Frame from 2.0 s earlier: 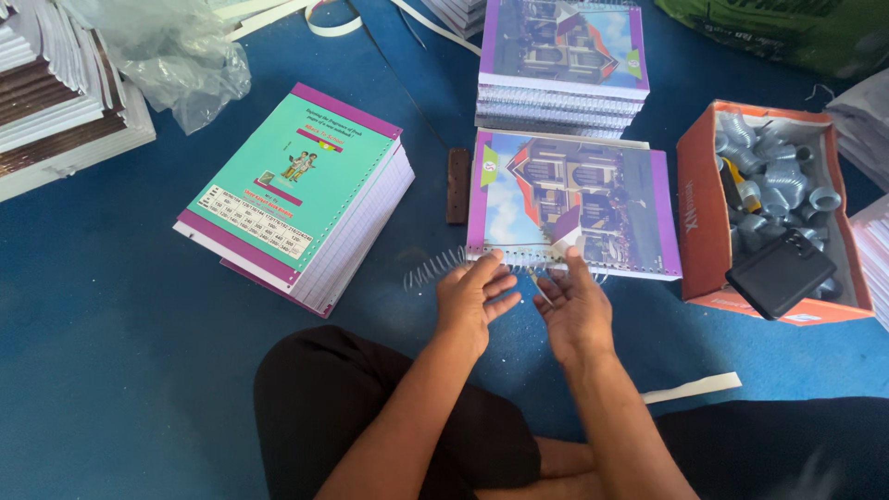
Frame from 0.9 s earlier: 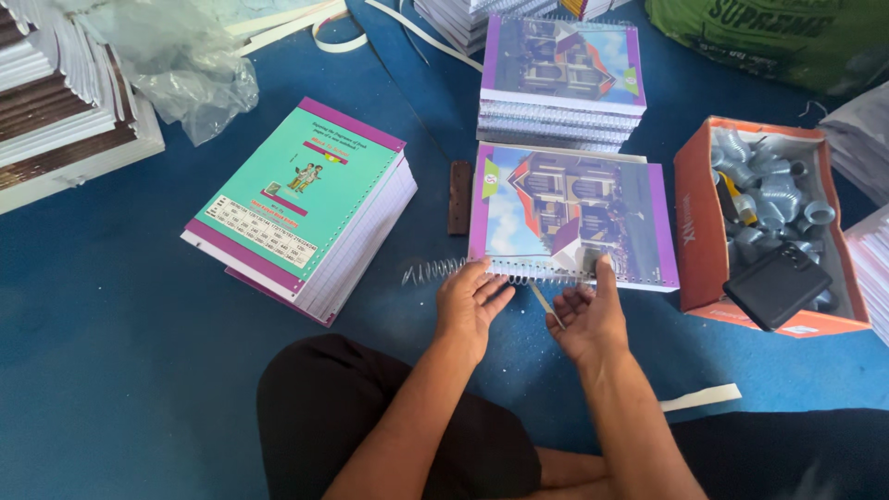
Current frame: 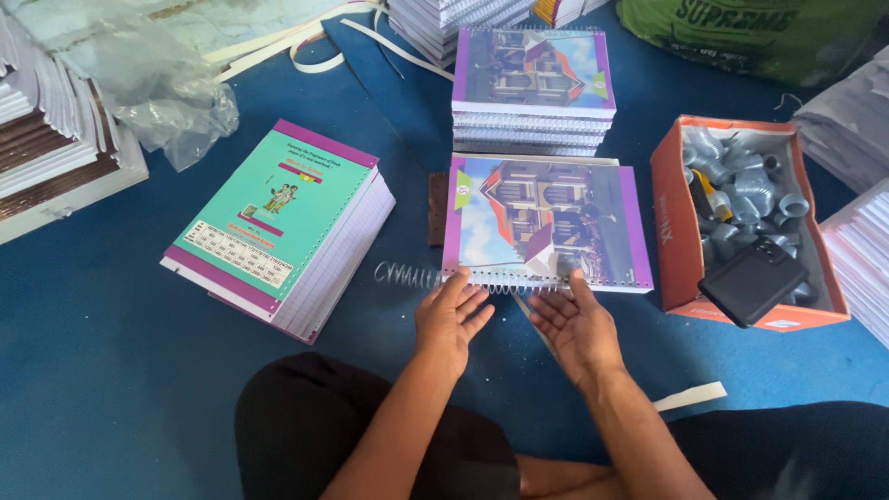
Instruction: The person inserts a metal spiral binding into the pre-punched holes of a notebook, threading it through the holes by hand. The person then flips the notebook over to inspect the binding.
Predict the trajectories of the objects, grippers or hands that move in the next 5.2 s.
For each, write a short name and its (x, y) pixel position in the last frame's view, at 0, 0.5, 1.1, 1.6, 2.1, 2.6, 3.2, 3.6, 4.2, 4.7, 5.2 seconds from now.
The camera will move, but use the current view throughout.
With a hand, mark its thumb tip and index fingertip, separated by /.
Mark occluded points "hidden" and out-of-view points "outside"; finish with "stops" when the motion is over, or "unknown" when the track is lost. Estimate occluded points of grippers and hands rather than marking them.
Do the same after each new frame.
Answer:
left hand: (465, 270)/(469, 277) (499, 283)/(494, 272) (462, 273)/(467, 271) (466, 263)/(469, 276) (470, 275)/(469, 278) (462, 275)/(465, 270) (466, 266)/(464, 284) (456, 263)/(461, 268) (460, 267)/(457, 266) (461, 269)/(459, 260) (474, 265)/(458, 271)
right hand: (582, 272)/(552, 285) (560, 279)/(549, 272) (562, 274)/(549, 288) (539, 284)/(539, 278) (552, 271)/(533, 288) (556, 272)/(540, 292) (576, 280)/(544, 280) (588, 278)/(551, 283) (595, 280)/(557, 284) (594, 269)/(561, 290) (578, 263)/(551, 267)

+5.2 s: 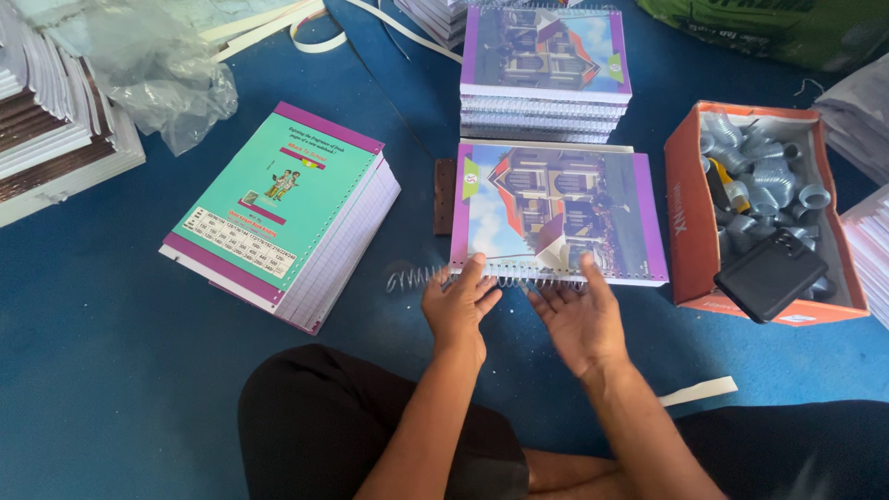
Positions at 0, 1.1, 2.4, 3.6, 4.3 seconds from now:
left hand: (481, 259)/(463, 265) (479, 262)/(481, 262) (483, 260)/(479, 269) (480, 280)/(447, 272) (486, 279)/(471, 260)
right hand: (589, 258)/(560, 262) (556, 268)/(545, 279) (558, 281)/(559, 270) (565, 266)/(552, 290) (555, 271)/(552, 287)

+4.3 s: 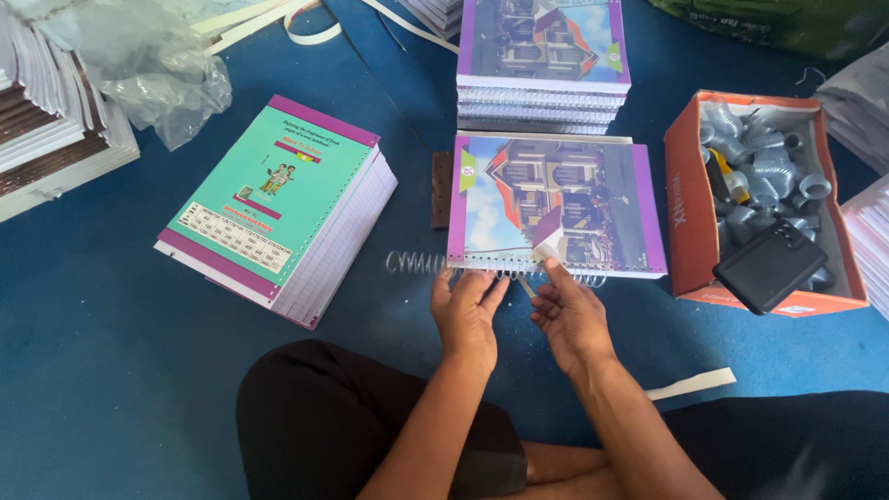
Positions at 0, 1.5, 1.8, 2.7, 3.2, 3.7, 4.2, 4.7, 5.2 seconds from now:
left hand: (483, 270)/(468, 252) (495, 257)/(476, 258) (482, 259)/(479, 254) (475, 258)/(470, 254) (480, 257)/(462, 257) (478, 262)/(463, 248) (483, 260)/(463, 245) (479, 253)/(472, 261) (478, 255)/(456, 264)
right hand: (553, 263)/(550, 280) (551, 273)/(543, 269) (561, 263)/(544, 273) (607, 272)/(572, 279) (607, 261)/(576, 257) (614, 256)/(566, 267) (571, 255)/(561, 273) (554, 271)/(548, 271) (579, 269)/(566, 265)

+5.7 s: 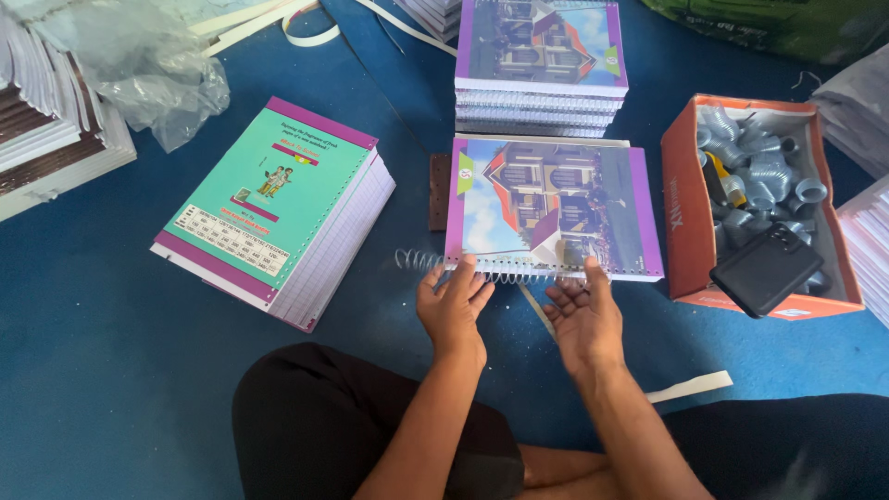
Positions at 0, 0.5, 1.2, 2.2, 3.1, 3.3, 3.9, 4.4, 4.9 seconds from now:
left hand: (471, 260)/(447, 267) (468, 257)/(449, 265) (462, 271)/(437, 260) (469, 270)/(437, 260) (480, 258)/(469, 268) (481, 265)/(469, 261) (466, 259)/(467, 261) (465, 253)/(445, 265) (461, 256)/(446, 266)
right hand: (596, 262)/(569, 271) (613, 272)/(578, 274) (614, 259)/(588, 287) (616, 258)/(576, 278) (557, 280)/(558, 270) (568, 267)/(561, 277) (575, 261)/(565, 275) (623, 283)/(584, 267) (620, 269)/(591, 264)

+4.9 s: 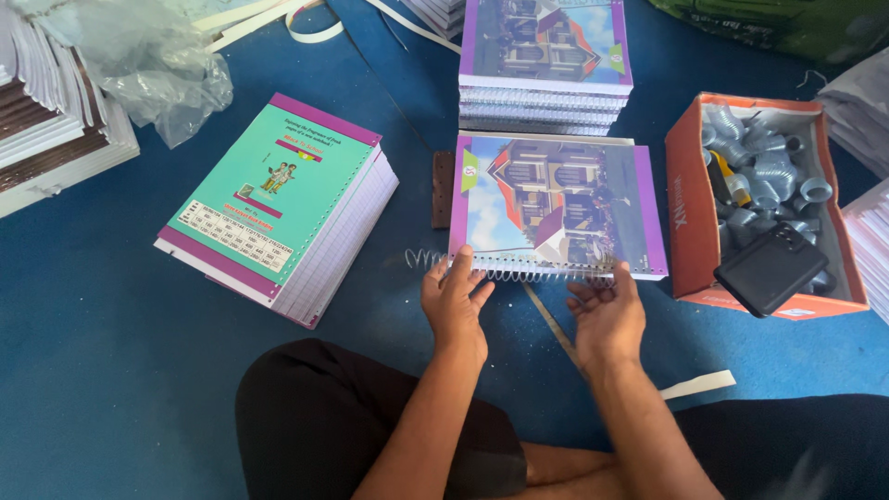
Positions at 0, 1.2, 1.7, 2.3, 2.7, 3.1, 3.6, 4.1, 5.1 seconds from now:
left hand: (467, 251)/(452, 260) (479, 260)/(465, 250) (483, 255)/(480, 264) (504, 259)/(491, 261) (469, 260)/(471, 258) (472, 250)/(471, 268) (468, 250)/(467, 256) (471, 261)/(458, 250) (471, 258)/(460, 249)
right hand: (627, 266)/(598, 261) (599, 256)/(582, 272) (574, 276)/(575, 268) (586, 270)/(574, 267) (595, 259)/(579, 278) (634, 279)/(604, 271) (631, 268)/(601, 264) (633, 262)/(605, 268) (631, 267)/(604, 260)

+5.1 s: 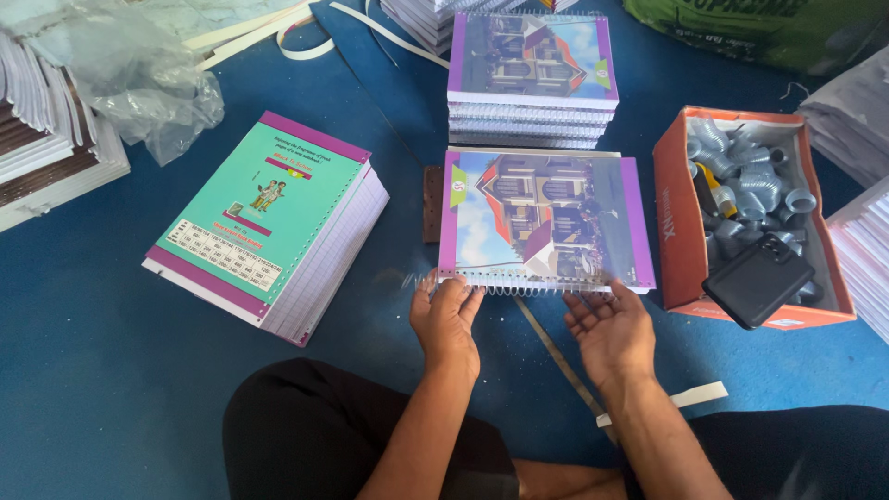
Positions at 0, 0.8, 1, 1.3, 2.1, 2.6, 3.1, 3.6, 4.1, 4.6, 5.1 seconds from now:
left hand: (460, 277)/(449, 268) (454, 269)/(437, 270) (418, 253)/(363, 248) (543, 190)/(537, 171) (593, 161)/(575, 158) (595, 160)/(577, 155) (608, 156)/(582, 128) (571, 274)/(568, 284) (484, 324)/(481, 334) (432, 277)/(435, 275) (443, 263)/(447, 272)
right hand: (619, 283)/(592, 276) (620, 279)/(596, 271) (619, 278)/(593, 272) (633, 268)/(587, 277) (647, 242)/(587, 283) (646, 231)/(582, 267) (635, 246)/(584, 288) (614, 294)/(590, 295) (618, 288)/(592, 296) (621, 276)/(588, 304) (609, 286)/(599, 287)

